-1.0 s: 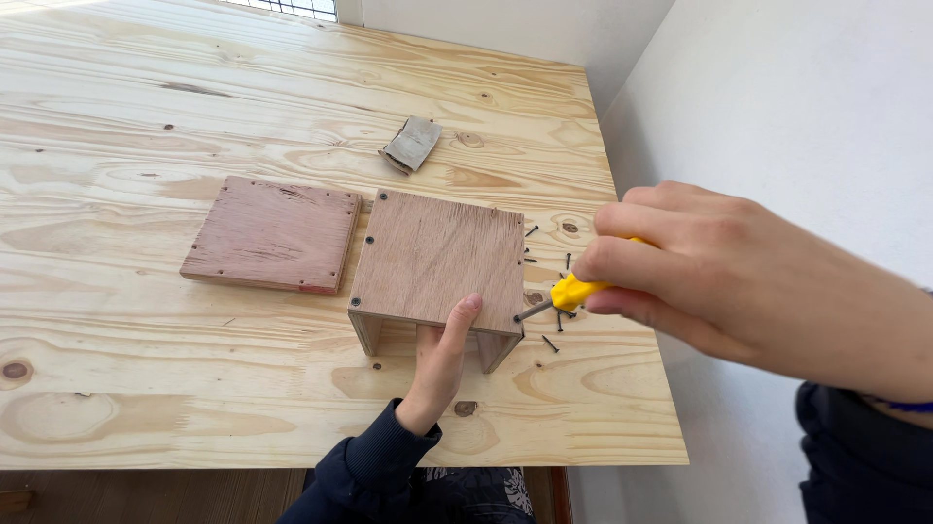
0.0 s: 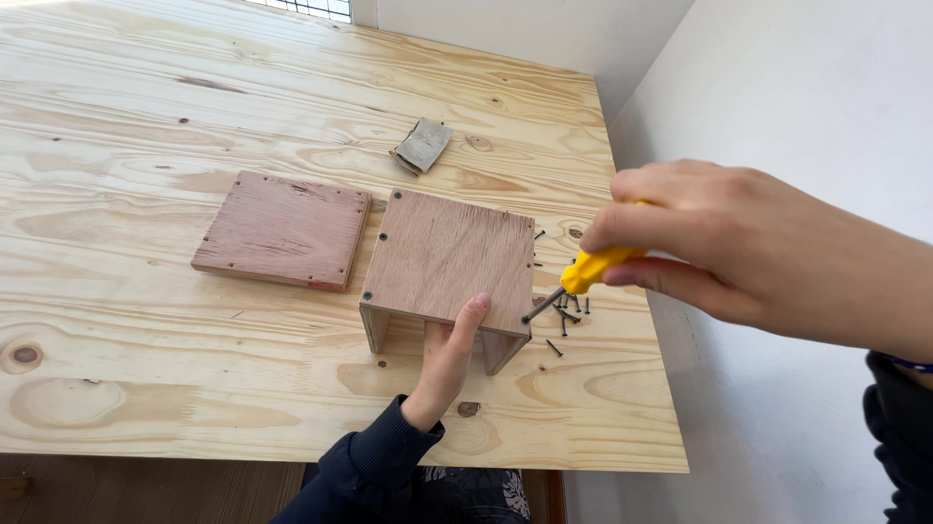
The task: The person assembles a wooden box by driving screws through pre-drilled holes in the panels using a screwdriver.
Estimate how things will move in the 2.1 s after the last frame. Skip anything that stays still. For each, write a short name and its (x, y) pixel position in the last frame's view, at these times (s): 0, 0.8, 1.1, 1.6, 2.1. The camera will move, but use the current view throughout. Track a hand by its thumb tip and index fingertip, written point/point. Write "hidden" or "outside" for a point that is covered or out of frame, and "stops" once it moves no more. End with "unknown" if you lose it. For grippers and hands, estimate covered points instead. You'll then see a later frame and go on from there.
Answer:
right hand: (618, 271)/(605, 268) (591, 282)/(629, 284) (561, 277)/(583, 243) (595, 248)/(604, 215) (558, 227)/(646, 216)

